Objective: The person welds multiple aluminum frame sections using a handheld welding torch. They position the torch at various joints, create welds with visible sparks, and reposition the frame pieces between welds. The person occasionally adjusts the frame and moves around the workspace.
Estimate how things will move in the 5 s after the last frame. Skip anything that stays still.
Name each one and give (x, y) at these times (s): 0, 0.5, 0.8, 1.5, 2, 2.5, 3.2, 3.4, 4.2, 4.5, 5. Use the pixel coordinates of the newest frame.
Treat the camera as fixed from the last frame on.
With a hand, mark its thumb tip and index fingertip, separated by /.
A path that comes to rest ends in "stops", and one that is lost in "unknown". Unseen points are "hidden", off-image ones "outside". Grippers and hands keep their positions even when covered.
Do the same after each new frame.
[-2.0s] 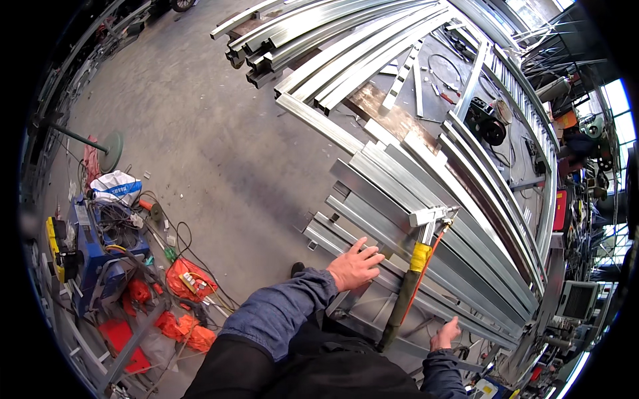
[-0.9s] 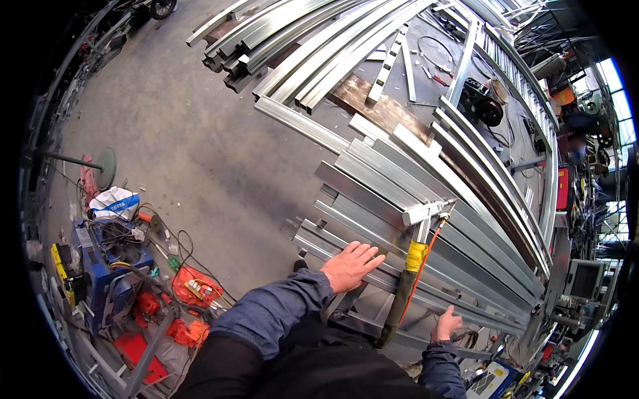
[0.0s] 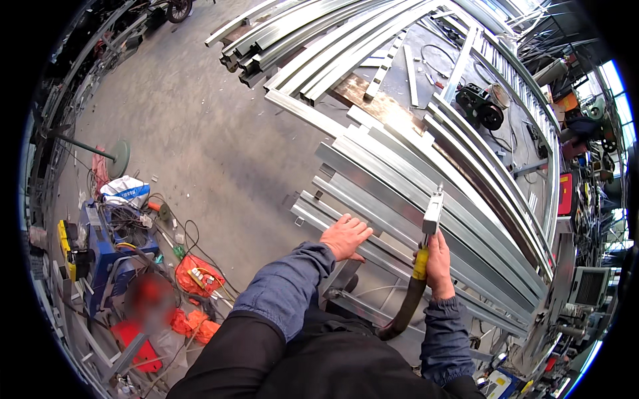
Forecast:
handheld welding torch with yellow-taped grip: (432, 215) (379, 271) (394, 266) (406, 269) (358, 270) (322, 259) (323, 259) (324, 259) (329, 261) stops
left hand: (362, 261)/(371, 230) (357, 245)/(356, 224) (304, 206)/(283, 187) (301, 207)/(279, 177) (372, 258)/(381, 235) (372, 264)/(378, 240) (375, 254)/(376, 241) (375, 257)/(377, 240) (372, 262)/(378, 239) stops
right hand: (428, 235)/(426, 226) (389, 292)/(383, 271) (396, 289)/(390, 268) (402, 294)/(398, 272) (370, 293)/(364, 269) (337, 282)/(337, 267) (337, 281)/(340, 271) (338, 281)/(340, 271) (342, 283)/(343, 275) stops

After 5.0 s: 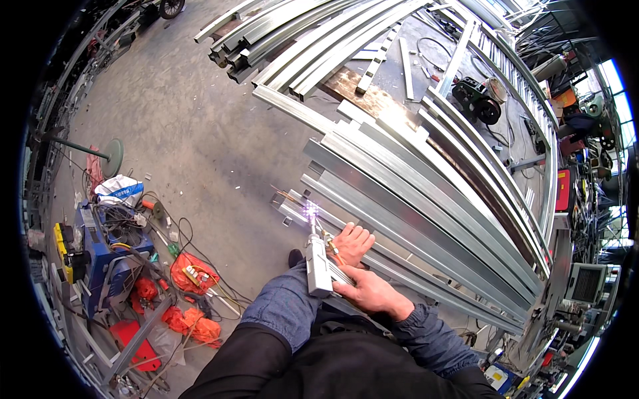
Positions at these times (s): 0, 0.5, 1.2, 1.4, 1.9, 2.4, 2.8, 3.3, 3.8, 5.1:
handheld welding torch with yellow-taped grip: (318, 266) (342, 272) (355, 216) (355, 215) (356, 214) (357, 216) (358, 217) (359, 218) (374, 220) (456, 387)
left hand: (362, 261)/(369, 239) (364, 259)/(369, 240) (362, 267)/(364, 255) (361, 270)/(365, 256) (359, 266)/(364, 248) (357, 268)/(363, 248) (357, 269)/(361, 251) (356, 270)/(359, 252) (359, 267)/(361, 248) (387, 289)/(410, 266)
right hand: (334, 286)/(336, 274) (360, 293)/(350, 272) (374, 225)/(361, 243) (373, 222)/(364, 241) (374, 222)/(364, 241) (375, 224)/(364, 245) (376, 226)/(364, 245) (377, 228)/(365, 246) (392, 231)/(380, 252) outside/(454, 394)

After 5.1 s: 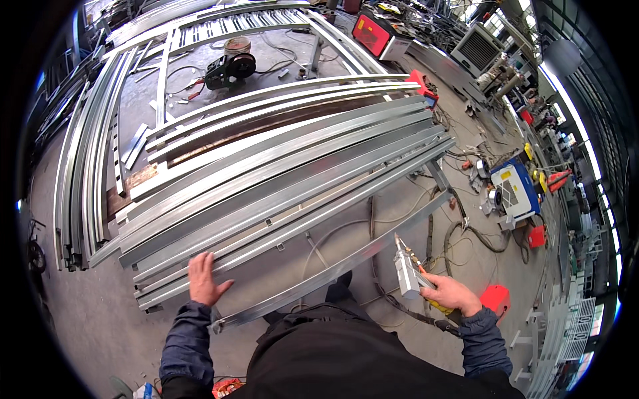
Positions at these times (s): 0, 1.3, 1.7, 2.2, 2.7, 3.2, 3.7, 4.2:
handheld welding torch with yellow-taped grip: (406, 274) (318, 252) (301, 255) (301, 256) (303, 255) (304, 255) (304, 252) (305, 247)
left hand: (231, 282)/(213, 255) (334, 218)/(314, 199) (335, 216)/(314, 199) (336, 217)/(315, 201) (335, 217)/(314, 199) (335, 217)/(314, 199) (324, 209)/(314, 196) (323, 208)/(318, 199)
right hand: (420, 290)/(419, 278) (345, 250)/(333, 239) (320, 253)/(319, 245) (321, 252)/(320, 246) (322, 253)/(320, 245) (323, 252)/(322, 245) (323, 248)/(322, 243) (323, 242)/(324, 239)

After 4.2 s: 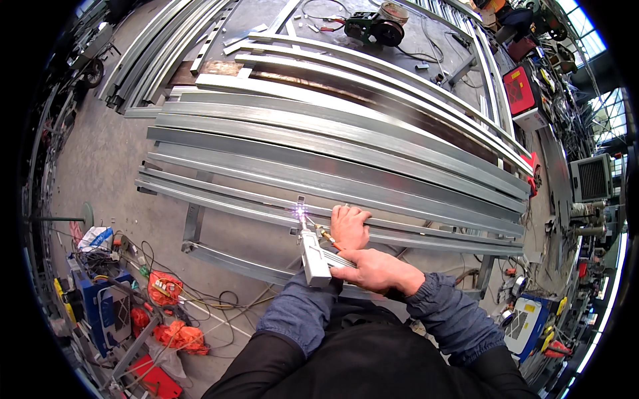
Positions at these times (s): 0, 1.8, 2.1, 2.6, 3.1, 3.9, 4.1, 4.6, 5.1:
handheld welding torch with yellow-taped grip: (313, 258) (344, 189) (342, 190) (341, 192) (342, 193) stops
left hand: (366, 226)/(369, 215) (375, 227)/(369, 223) (378, 224)/(372, 221) (374, 228)/(372, 220) (373, 228)/(368, 224) (373, 227)/(367, 224) (373, 227)/(366, 221) (371, 229)/(364, 224) (371, 229)/(363, 226)
right hand: (333, 272)/(338, 265) (366, 191)/(366, 211) (362, 191)/(358, 210) (360, 193)/(355, 212) (361, 195)/(357, 213) (364, 196)/(365, 214) stops

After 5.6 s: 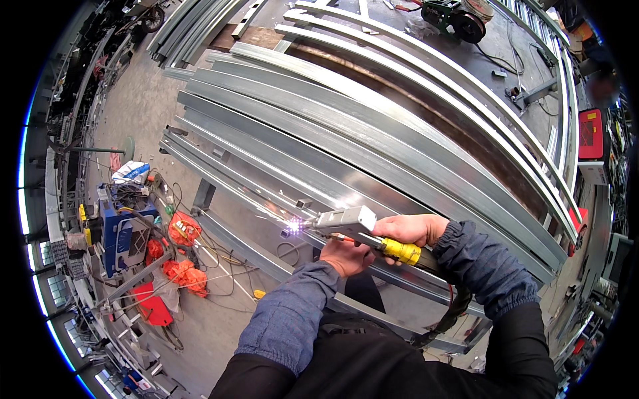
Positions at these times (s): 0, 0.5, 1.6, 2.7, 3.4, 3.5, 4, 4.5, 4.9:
handheld welding torch with yellow-taped grip: (345, 221) (348, 222) (416, 349) (465, 375) (460, 345) (459, 343) (461, 348) (459, 345) (458, 343)
left hand: (370, 254)/(367, 244) (370, 256)/(368, 242) (376, 247)/(365, 242) (420, 291)/(440, 283) (423, 295)/(445, 287) (423, 295)/(445, 285) (427, 297)/(443, 274) (425, 295)/(440, 272) (433, 297)/(446, 274)
right hand: (367, 231)/(358, 246) (369, 233)/(359, 247) (414, 372)/(420, 348) (461, 392)/(467, 376) (464, 363)/(465, 344) (463, 362)/(464, 343) (467, 363)/(465, 347) (465, 361)/(463, 346) (465, 358)/(462, 344)

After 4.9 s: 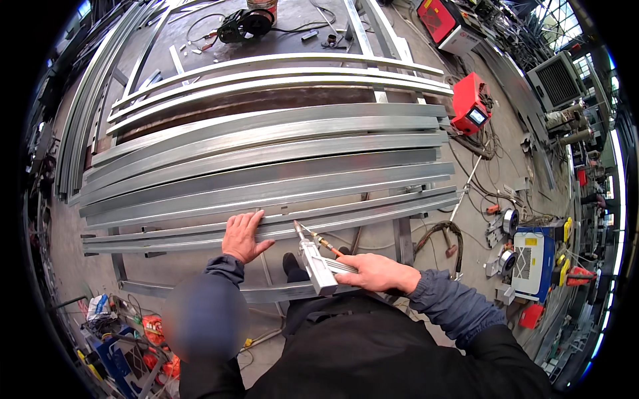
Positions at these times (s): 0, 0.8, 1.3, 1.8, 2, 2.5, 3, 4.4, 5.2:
handheld welding torch with yellow-taped grip: (318, 266) (321, 264) (323, 263) (325, 263) (325, 263) (328, 263) (342, 257) (333, 194) (336, 194)
left hand: (273, 240)/(261, 212) (268, 228)/(259, 218) (268, 229)/(259, 218) (268, 227)/(260, 217) (268, 229)/(260, 217) (267, 227)/(260, 217) (266, 219)/(260, 218) stops
right hand: (338, 278)/(337, 266) (341, 275)/(340, 264) (343, 275)/(342, 263) (345, 274)/(344, 264) (346, 273)/(346, 264) (349, 273)/(347, 262) (363, 264)/(354, 254) (352, 188)/(353, 208) (353, 188)/(354, 208)

